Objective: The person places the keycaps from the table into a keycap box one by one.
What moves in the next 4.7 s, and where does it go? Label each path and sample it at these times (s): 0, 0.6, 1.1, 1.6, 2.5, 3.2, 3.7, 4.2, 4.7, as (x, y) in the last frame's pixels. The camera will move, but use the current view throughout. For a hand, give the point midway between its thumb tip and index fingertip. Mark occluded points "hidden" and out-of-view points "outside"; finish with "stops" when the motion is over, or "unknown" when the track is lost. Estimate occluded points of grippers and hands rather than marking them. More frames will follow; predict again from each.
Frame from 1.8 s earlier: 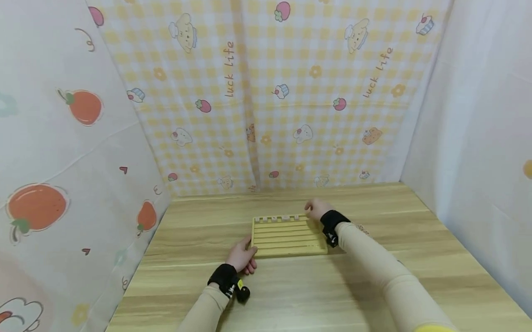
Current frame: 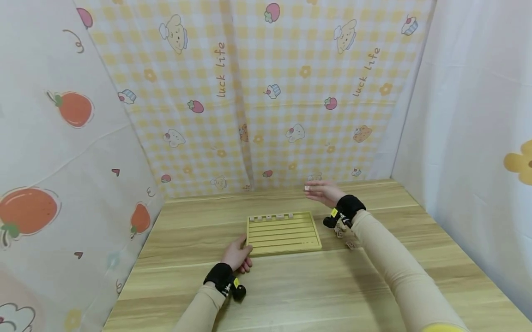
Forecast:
small beige keycap: (307, 188) (300, 210) (297, 214) stops
small beige keycap: hidden hidden hidden hidden hidden (346, 227) (322, 193) (307, 188) (307, 206)
right hand: (306, 187) (297, 213) (296, 215) (296, 215) (323, 213) (346, 226) (322, 191) (304, 188) (305, 209)

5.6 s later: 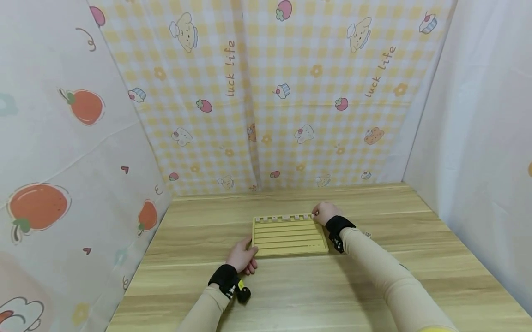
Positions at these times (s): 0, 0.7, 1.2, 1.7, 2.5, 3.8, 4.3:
small beige keycap: hidden hidden hidden (357, 237) (338, 223) (289, 205) (273, 220)
right hand: (311, 217) (343, 216) (352, 233) (357, 245) (334, 223) (288, 206) (272, 223)

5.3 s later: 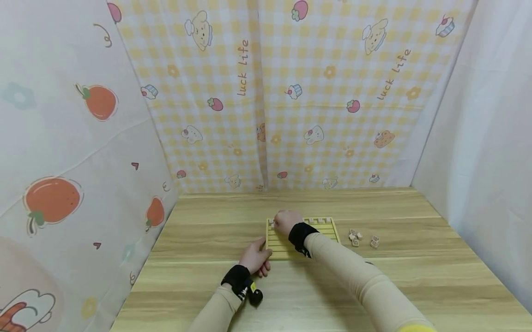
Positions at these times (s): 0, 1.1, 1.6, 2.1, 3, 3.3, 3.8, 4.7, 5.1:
small beige keycap: hidden hidden hidden (354, 230) (341, 216) (327, 192) (309, 193) (284, 224) (284, 224)
right hand: (276, 227) (275, 226) (310, 219) (351, 225) (337, 210) (326, 190) (305, 194) (281, 227) (280, 227)

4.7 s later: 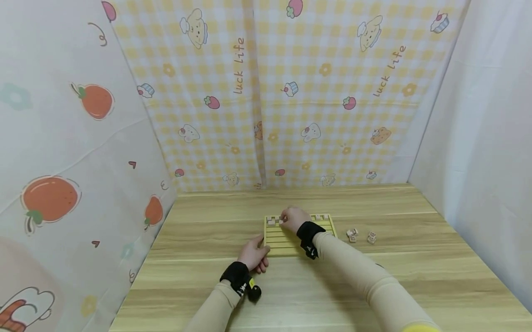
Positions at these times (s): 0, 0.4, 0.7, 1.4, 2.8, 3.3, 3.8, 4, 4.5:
small beige keycap: (372, 238) (372, 238) (372, 238) (372, 238) hidden (369, 238) (358, 222) (341, 206) (317, 197)
right hand: (278, 224) (278, 224) (277, 225) (278, 224) (353, 225) (367, 242) (352, 223) (340, 205) (315, 196)

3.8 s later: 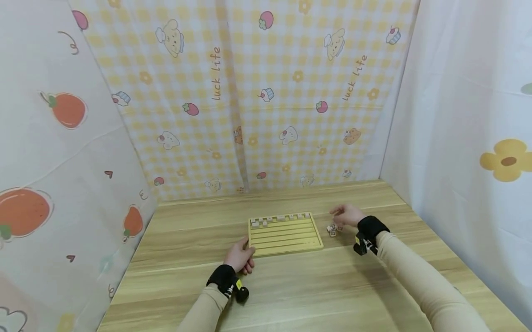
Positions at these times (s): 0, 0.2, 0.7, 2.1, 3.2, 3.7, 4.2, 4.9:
small beige keycap: (335, 217) (318, 203) (295, 195) (281, 213) (273, 220) stops
right hand: (330, 218) (318, 202) (294, 194) (281, 213) (270, 223) stops

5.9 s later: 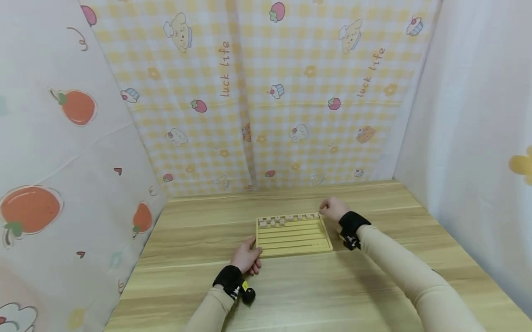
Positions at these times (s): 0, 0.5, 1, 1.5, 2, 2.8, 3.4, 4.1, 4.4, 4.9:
small beige keycap: (345, 229) (346, 229) (344, 227) (335, 208) (320, 207) (299, 210) (295, 215) (291, 220) stops
right hand: (318, 213) (345, 234) (343, 231) (334, 208) (321, 205) (296, 212) (292, 217) (289, 224) stops

